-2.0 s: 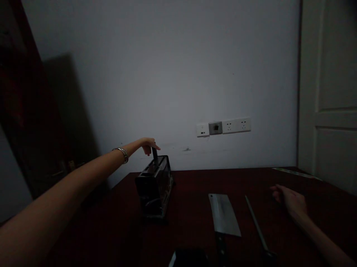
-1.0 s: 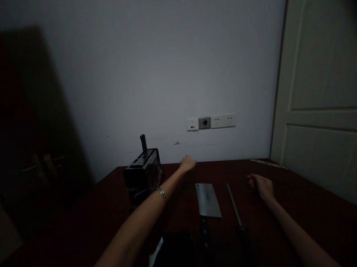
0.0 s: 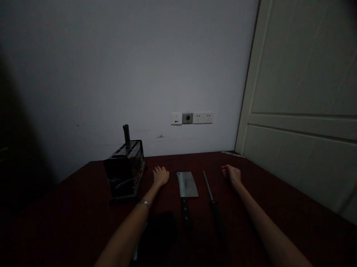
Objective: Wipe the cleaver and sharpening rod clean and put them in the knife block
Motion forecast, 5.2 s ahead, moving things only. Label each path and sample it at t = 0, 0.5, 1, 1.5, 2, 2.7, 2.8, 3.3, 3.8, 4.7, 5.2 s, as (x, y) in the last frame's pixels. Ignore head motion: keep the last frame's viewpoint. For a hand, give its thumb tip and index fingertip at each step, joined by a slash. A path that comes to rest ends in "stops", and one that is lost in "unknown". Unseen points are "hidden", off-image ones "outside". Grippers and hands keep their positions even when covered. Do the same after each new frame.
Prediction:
steel cleaver with black handle: (187, 191) (187, 191) (187, 185) (187, 185) (189, 184) (185, 168) (185, 165) (185, 165) (185, 170) (186, 167) (188, 165)
right hand: (226, 165)/(223, 168) (189, 188)/(194, 190) (177, 195)/(184, 195) (179, 195)/(182, 197) (183, 194)/(186, 197) (188, 175)/(189, 186) (189, 171)/(189, 183) (191, 167)/(189, 177) (191, 171)/(188, 181) (192, 171)/(190, 181) (194, 169)/(191, 178)

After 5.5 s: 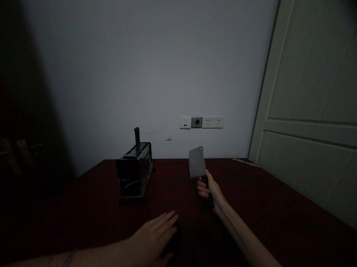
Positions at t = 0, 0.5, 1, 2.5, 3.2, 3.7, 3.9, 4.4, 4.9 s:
steel cleaver with black handle: (198, 167) (197, 166) (195, 170) (196, 174) (199, 176) (199, 167) (199, 167) (199, 172) (197, 173)
folded black and white cloth: (172, 239) (163, 225) (169, 150) (191, 156) (195, 167) (197, 170) (196, 169) (195, 165) (190, 155)
left hand: (167, 260)/(182, 231) (164, 250)/(178, 225) (168, 148)/(171, 149) (195, 161)/(198, 155) (200, 174)/(206, 168) (202, 181)/(210, 175) (201, 181)/(210, 173) (200, 175)/(206, 168) (196, 161)/(200, 157)
right hand: (205, 171)/(201, 179) (205, 171)/(204, 179) (206, 175)/(204, 183) (205, 176)/(205, 184) (208, 176)/(207, 183) (211, 174)/(211, 183) (210, 174)/(210, 183) (209, 174)/(209, 183) (207, 174)/(207, 184)

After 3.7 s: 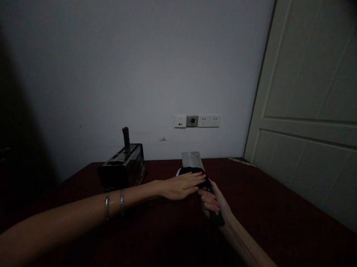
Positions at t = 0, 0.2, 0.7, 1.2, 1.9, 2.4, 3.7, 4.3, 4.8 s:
steel cleaver with black handle: (195, 172) (195, 172) (195, 178) (193, 179) (191, 182) (191, 186) (193, 180) (191, 179) (191, 177)
folded black and white cloth: (192, 177) (192, 175) (190, 170) (185, 158) (185, 160) (188, 174) (182, 160) (180, 155) (172, 140)
left hand: (199, 189)/(207, 180) (198, 189)/(207, 179) (196, 182)/(203, 172) (191, 166)/(196, 160) (190, 165)/(194, 160) (194, 182)/(200, 175) (186, 167)/(192, 161) (184, 152)/(186, 156) (173, 134)/(174, 140)
right hand: (208, 180)/(209, 190) (208, 179)/(207, 190) (206, 180)/(206, 191) (204, 180)/(204, 192) stops

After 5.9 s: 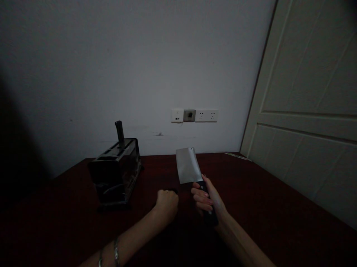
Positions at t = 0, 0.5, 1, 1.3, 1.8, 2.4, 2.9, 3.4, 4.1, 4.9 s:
steel cleaver with black handle: (190, 171) (186, 173) (182, 176) (179, 176) (180, 178) (184, 178) (184, 177) (182, 177) (182, 179) (179, 174)
folded black and white cloth: (169, 194) (167, 196) (163, 198) (158, 218) (158, 214) stops
left hand: (175, 203)/(175, 203) (173, 208)/(175, 207) (170, 203)/(171, 201) (173, 205)/(174, 212) (179, 224)/(183, 239) (188, 229)/(194, 230) (182, 210)/(189, 215) (183, 196)/(190, 196) (182, 191)/(190, 206) (175, 180)/(184, 192)
right hand: (201, 176)/(200, 188) (197, 175)/(197, 190) (193, 178)/(192, 193) (190, 181)/(187, 196) (189, 180)/(186, 197) (186, 181)/(184, 197) (184, 179)/(183, 196) (185, 180)/(181, 197) (182, 182)/(180, 199) (199, 172)/(192, 197)

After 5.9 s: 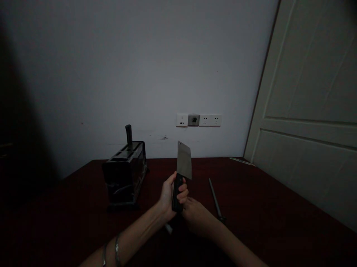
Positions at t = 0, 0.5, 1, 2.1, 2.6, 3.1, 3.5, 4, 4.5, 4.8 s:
steel cleaver with black handle: (184, 165) (181, 164) (179, 163) (181, 175) (180, 176) (179, 178) (179, 168) (179, 166) (182, 177) (182, 177)
folded black and white cloth: (175, 218) (170, 217) (191, 198) (180, 154) (180, 156) (180, 163) (176, 176) (177, 175) (184, 154) (186, 156)
left hand: (177, 172)/(183, 181) (172, 172)/(175, 180) (171, 171)/(173, 181) (174, 181)/(176, 194) (173, 181)/(175, 194) (173, 181)/(175, 195) (171, 181)/(173, 192) (172, 182)/(174, 193) (173, 183)/(178, 199) (173, 182)/(177, 199)
right hand: (184, 217)/(172, 209) (177, 221)/(170, 211) (190, 191)/(185, 191) (181, 156)/(176, 152) (179, 159)/(174, 156) (179, 167)/(173, 162) (177, 182)/(169, 178) (180, 182)/(170, 176) (184, 157)/(178, 154) (186, 158)/(180, 155)

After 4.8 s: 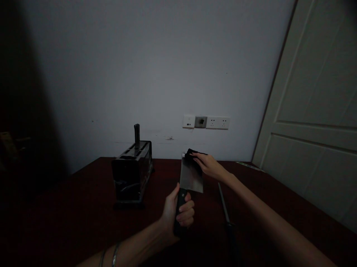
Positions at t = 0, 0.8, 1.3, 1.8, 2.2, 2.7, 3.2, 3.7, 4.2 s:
steel cleaver with black handle: (191, 179) (189, 172) (194, 183) (201, 181) (195, 181) (188, 178) (185, 167) (186, 164) (191, 176)
folded black and white cloth: (194, 157) (194, 185) (191, 158) (211, 146) (216, 153) (195, 157) (190, 176) (201, 178) (215, 168)
left hand: (181, 183)/(186, 200) (179, 181)/(185, 199) (185, 185)/(190, 206) (188, 190)/(198, 210) (199, 200)/(196, 208) (196, 196)/(191, 203) (191, 192)/(188, 194) (196, 192)/(190, 197) (196, 206)/(193, 204)
right hand: (194, 160)/(188, 156) (197, 194)/(186, 186) (191, 164)/(183, 159) (214, 141)/(213, 144) (222, 145)/(217, 147) (199, 165)/(190, 156) (192, 182)/(183, 175) (200, 170)/(196, 170) (212, 160)/(210, 159)

